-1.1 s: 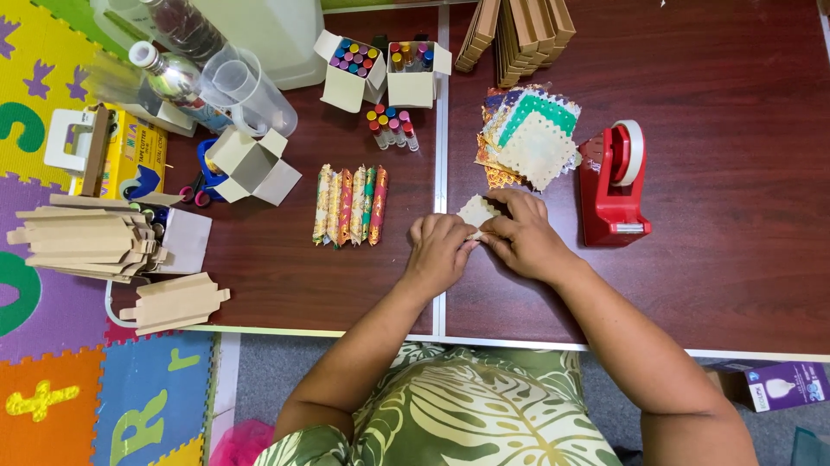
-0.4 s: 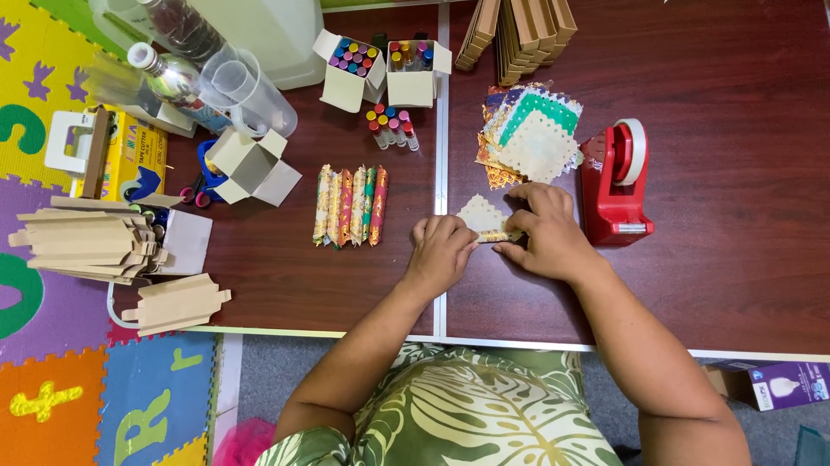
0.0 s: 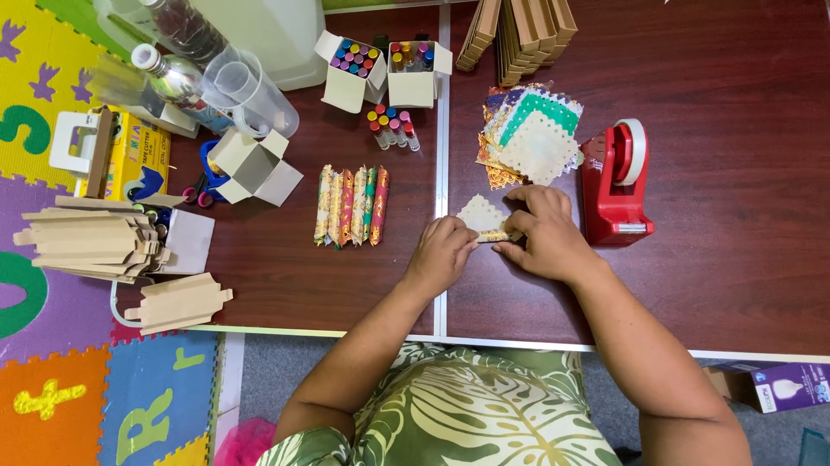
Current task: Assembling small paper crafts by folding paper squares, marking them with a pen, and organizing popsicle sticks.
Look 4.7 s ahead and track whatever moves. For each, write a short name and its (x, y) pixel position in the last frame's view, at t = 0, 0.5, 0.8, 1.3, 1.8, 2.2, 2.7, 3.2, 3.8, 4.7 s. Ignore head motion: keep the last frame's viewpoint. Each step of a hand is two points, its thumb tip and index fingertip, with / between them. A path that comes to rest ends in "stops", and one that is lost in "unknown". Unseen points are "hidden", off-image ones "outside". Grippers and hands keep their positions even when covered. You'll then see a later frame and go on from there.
cream patterned square wrapper with zigzag edges: (482, 223) (483, 223) (482, 223) (479, 219) (479, 216) (480, 214) (476, 213) (476, 212) stops
left hand: (474, 243)/(475, 239) (474, 243)/(476, 238) (474, 242)/(475, 236) (474, 240)/(476, 233) (466, 237)/(474, 233) (465, 236)/(473, 230) (468, 238)/(473, 223) (470, 239)/(474, 216) stops
right hand: (499, 248)/(511, 232) (498, 248)/(510, 232) (497, 248)/(507, 227) (484, 240)/(487, 231) (483, 231)/(485, 222) (486, 235)/(489, 225) (486, 235)/(487, 218) (485, 237)/(486, 217) (485, 237)/(485, 213) (484, 233)/(483, 206)

